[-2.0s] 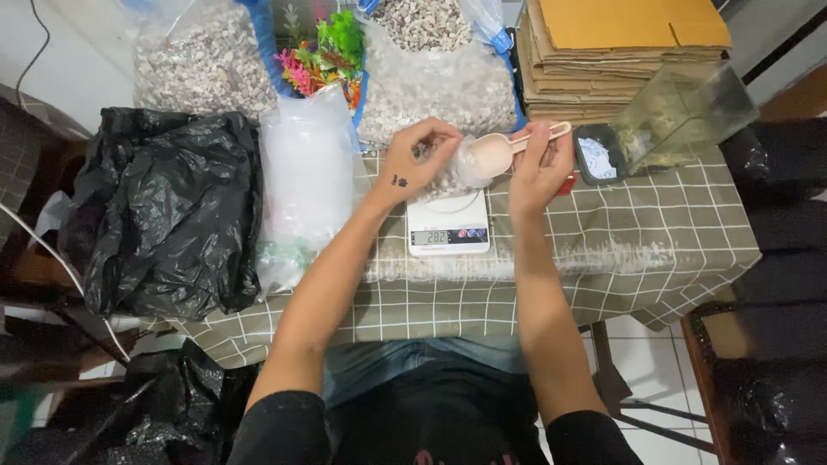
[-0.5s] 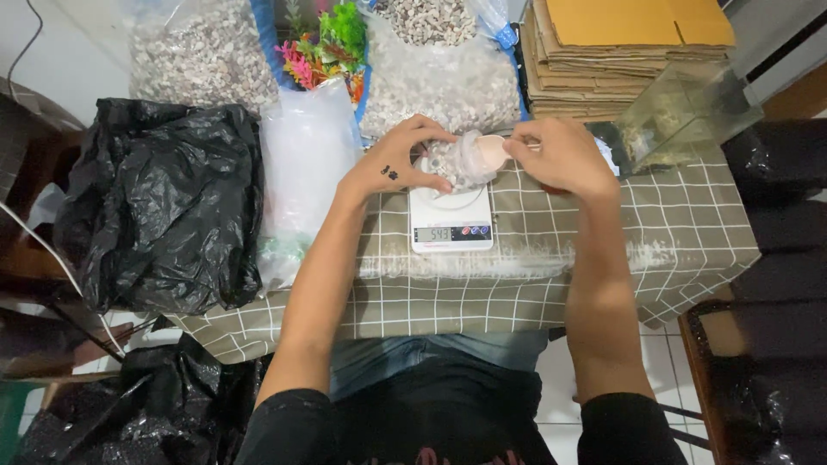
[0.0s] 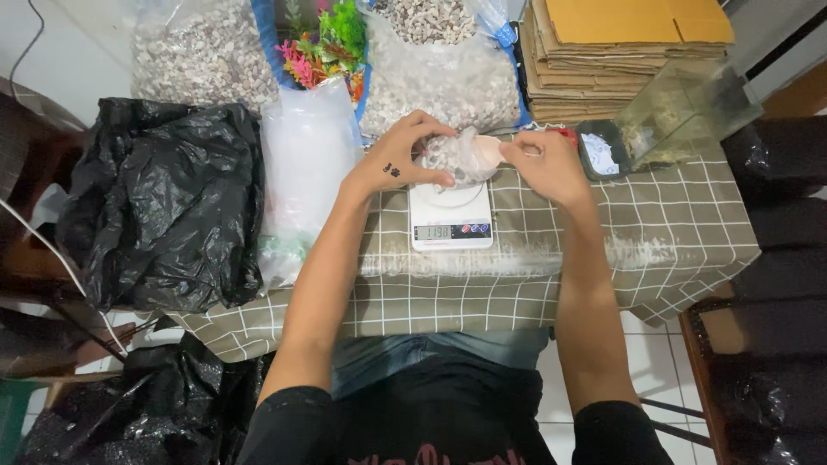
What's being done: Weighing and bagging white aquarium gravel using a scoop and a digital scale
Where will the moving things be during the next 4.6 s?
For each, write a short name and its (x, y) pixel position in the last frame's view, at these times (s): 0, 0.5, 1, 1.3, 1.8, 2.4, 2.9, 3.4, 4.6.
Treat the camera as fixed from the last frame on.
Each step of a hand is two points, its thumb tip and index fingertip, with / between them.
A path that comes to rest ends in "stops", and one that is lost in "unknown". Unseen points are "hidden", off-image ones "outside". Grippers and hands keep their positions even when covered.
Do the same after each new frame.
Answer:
pale pink plastic scoop: (492, 151) (525, 148) (520, 145) (521, 108) (472, 3) (530, 122) (508, 147) (502, 150) (487, 153)
left hand: (453, 185)/(454, 134) (463, 174)/(459, 124) (470, 162)/(454, 167) (429, 103)/(444, 112) (392, 89)/(411, 100) (430, 106)/(439, 111) (436, 127)/(438, 132) (438, 134)/(455, 129) (435, 132)/(453, 120)
right hand: (503, 147)/(510, 157) (537, 148)/(541, 158) (539, 143)/(544, 158) (541, 111)/(542, 124) (481, 22)/(483, 9) (551, 125)/(550, 125) (526, 143)/(528, 154) (508, 143)/(509, 144) (494, 147)/(493, 152)

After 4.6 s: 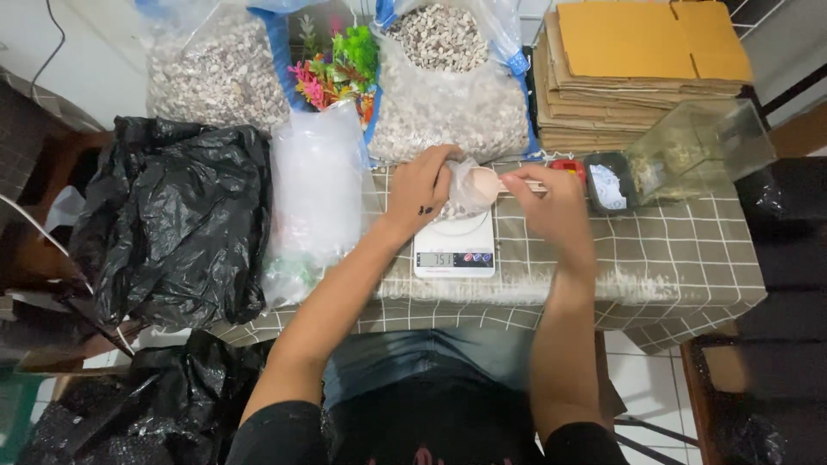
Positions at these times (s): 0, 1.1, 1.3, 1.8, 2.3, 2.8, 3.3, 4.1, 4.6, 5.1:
pale pink plastic scoop: (495, 185) (516, 98) (480, 56) (553, 121) (512, 182) (500, 182) (498, 173) (519, 165) (489, 49) (529, 114)
left hand: (443, 161)/(462, 150) (447, 152)/(459, 167) (412, 131)/(436, 148) (407, 119)/(419, 130) (457, 162)/(463, 157) (462, 224)/(467, 154) (463, 219)/(467, 145) (438, 165)/(446, 186) (385, 118)/(399, 111) (408, 123)/(415, 119)
right hand: (502, 179)/(501, 184) (541, 93)/(532, 101) (496, 66)/(492, 54) (585, 130)/(579, 124) (524, 175)/(527, 174) (514, 173)/(510, 173) (512, 160)/(510, 169) (549, 157)/(547, 164) (504, 66)/(504, 46) (570, 123)/(557, 118)

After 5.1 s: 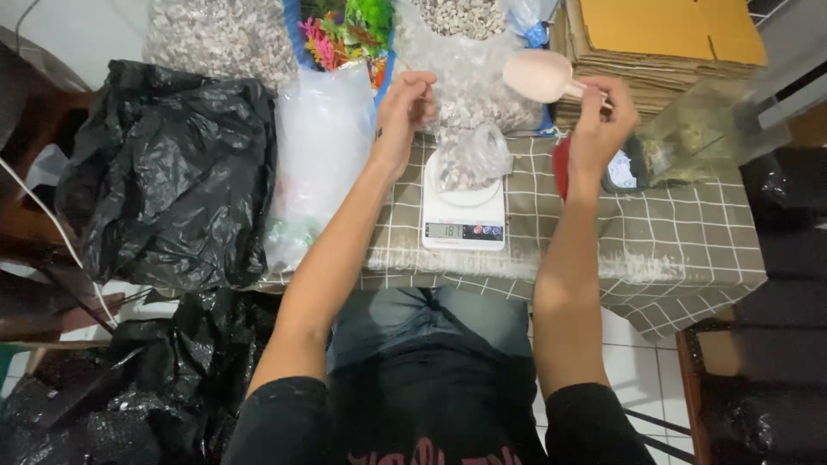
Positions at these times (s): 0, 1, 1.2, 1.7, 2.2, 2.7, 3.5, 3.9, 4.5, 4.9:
pale pink plastic scoop: (550, 80) (520, 140) (513, 144) (529, 136) (530, 133) (509, 8) (531, 126) (522, 135) (529, 131) (538, 99)
small clear bag of gravel: (472, 159) (477, 155) (476, 158) (485, 153) (480, 167) (477, 160) (478, 162) (480, 158) (487, 169) (489, 164)
left hand: (424, 85)/(431, 82) (468, 191)/(476, 128) (473, 192)/(481, 130) (487, 186)/(496, 116) (483, 144)/(473, 159) (409, 76)/(423, 100) (470, 134)/(471, 126) (488, 188)/(489, 122) (495, 174)/(492, 156) (459, 111)/(472, 136)
right hand: (592, 90)/(578, 85) (547, 115)/(554, 131) (541, 121)/(540, 135) (568, 107)/(559, 110) (589, 101)/(558, 115) (514, 27)/(513, 7) (593, 79)/(558, 102) (569, 84)/(539, 115) (581, 91)/(554, 115) (606, 76)/(580, 99)

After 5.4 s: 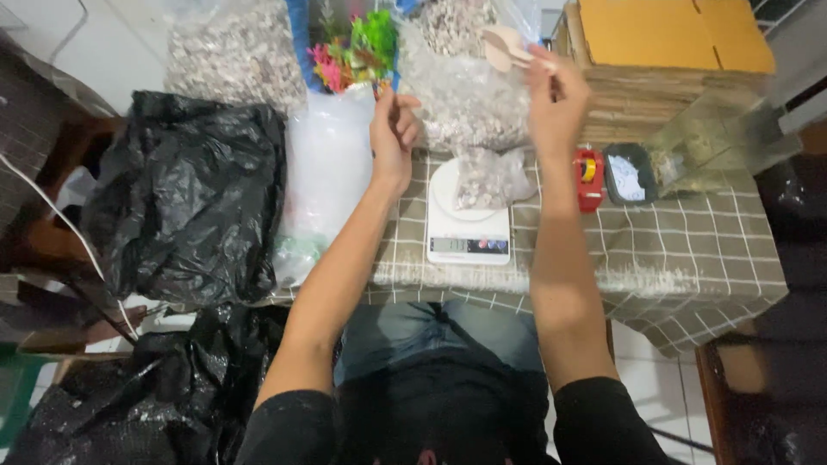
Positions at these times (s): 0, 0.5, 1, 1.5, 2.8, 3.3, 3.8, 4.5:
pale pink plastic scoop: (512, 50) (590, 147) (534, 145) (579, 130) (599, 149) (536, 165) (538, 173) (531, 171)
small clear bag of gravel: (490, 178) (490, 178) (492, 186) (479, 159) (490, 173) (487, 171) (493, 177) (485, 179)
left hand: (388, 90)/(414, 106) (429, 101)/(441, 115) (493, 159)/(486, 164) (466, 93)/(471, 115) (461, 141)/(470, 143) (497, 164)/(495, 146) (489, 183)/(488, 151) (482, 197)/(479, 153)
right hand: (534, 65)/(529, 50) (687, 124)/(641, 139) (598, 108)/(569, 125) (659, 138)/(622, 131) (690, 153)/(652, 149) (592, 159)/(572, 164) (575, 160)/(568, 174) (570, 153)/(552, 168)

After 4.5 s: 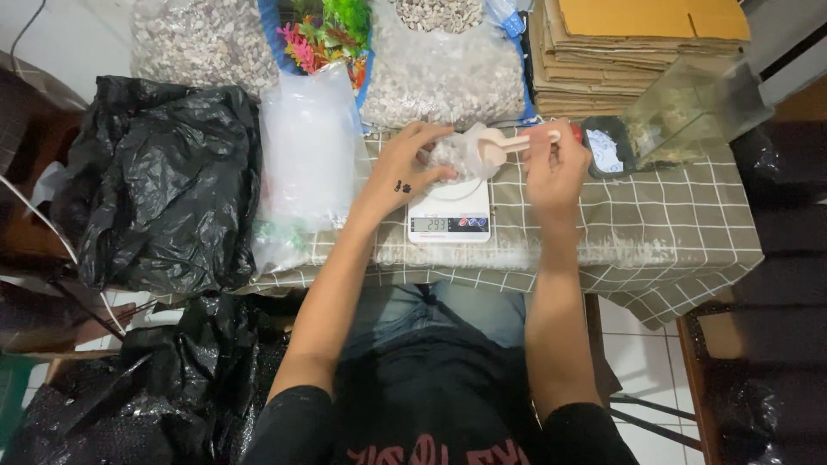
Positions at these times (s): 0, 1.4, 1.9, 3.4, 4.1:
pale pink plastic scoop: (504, 145) (539, 119) outside (547, 106) (501, 134)
left hand: (458, 174)/(453, 129) (433, 143)/(432, 144) (407, 86)/(416, 92) (440, 95)/(443, 98) (476, 107)/(481, 99)
right hand: (541, 124)/(525, 141) (604, 106)/(579, 116) (502, 14)/outside (637, 87)/(597, 100) (535, 100)/(527, 124)

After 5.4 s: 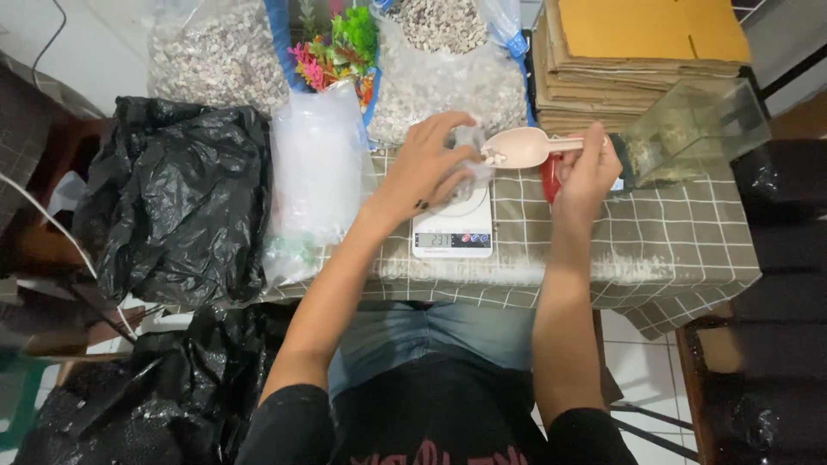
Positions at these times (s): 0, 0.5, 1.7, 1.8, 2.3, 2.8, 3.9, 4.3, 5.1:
pale pink plastic scoop: (532, 147) (568, 139) (537, 71) (539, 106) (512, 155) (501, 164) (551, 147) (557, 144) (544, 147)
left hand: (471, 173)/(474, 163) (424, 146)/(431, 142) (412, 93)/(423, 95) (427, 110)/(430, 115) (450, 162)/(450, 156) (453, 202)/(450, 165) (408, 143)/(409, 131) (415, 142)/(418, 133) (418, 144)/(423, 134)
right hand: (600, 127)/(570, 139) (649, 133)/(616, 143) (576, 75)/(570, 73) (607, 94)/(583, 104) (564, 123)/(542, 139) (544, 127)/(523, 153) (632, 128)/(594, 142) (643, 129)/(604, 141) (622, 134)/(587, 144)

